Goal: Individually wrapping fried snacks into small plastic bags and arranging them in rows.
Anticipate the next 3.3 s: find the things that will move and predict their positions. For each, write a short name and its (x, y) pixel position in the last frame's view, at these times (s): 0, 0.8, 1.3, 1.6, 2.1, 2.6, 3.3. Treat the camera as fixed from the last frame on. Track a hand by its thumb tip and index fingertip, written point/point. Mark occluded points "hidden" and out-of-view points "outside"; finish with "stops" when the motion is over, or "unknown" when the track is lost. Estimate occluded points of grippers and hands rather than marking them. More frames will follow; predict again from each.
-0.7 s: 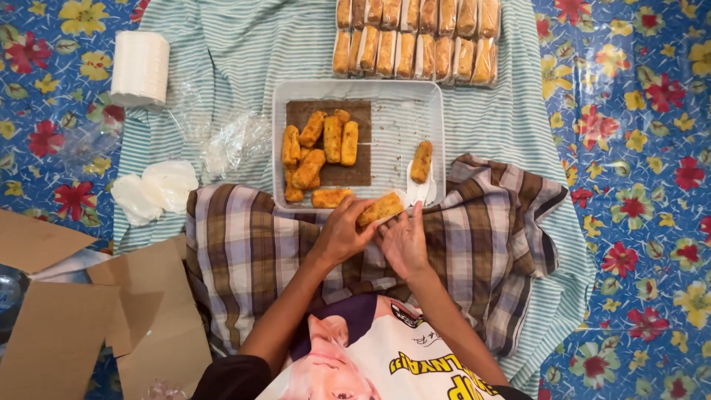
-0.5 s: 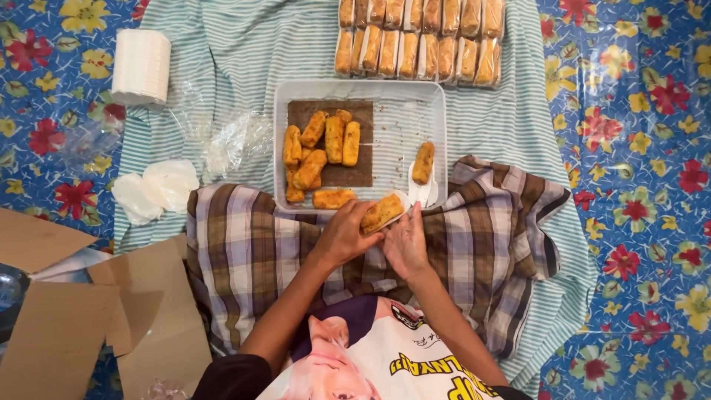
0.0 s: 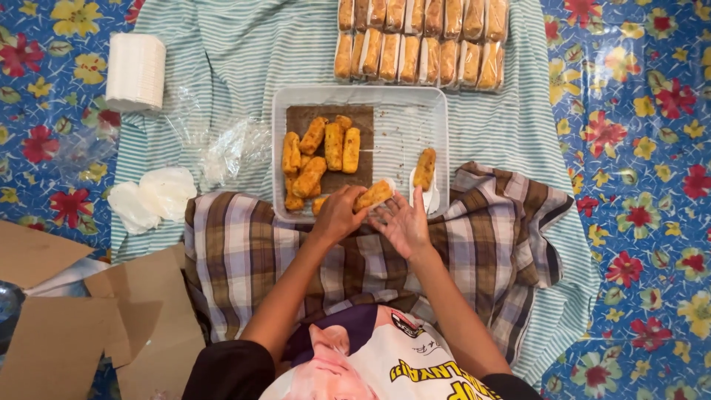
fried snack on white paper liner: (373, 196) (376, 178) (379, 176) (369, 182) stops
golden fried snack stick: (424, 169) (424, 169) (424, 169) (424, 169) (428, 157) (416, 147) (414, 148)
left hand: (368, 212)/(366, 190) (373, 192)/(364, 178) (387, 193)/(388, 177) (419, 196)/(418, 180) (422, 187)/(427, 174) (421, 181)/(423, 172) (412, 188)/(405, 177)
right hand: (421, 185)/(387, 188) (421, 164)/(397, 175) (476, 216)/(448, 201) (480, 216)/(457, 200) (478, 212)/(452, 197) stops

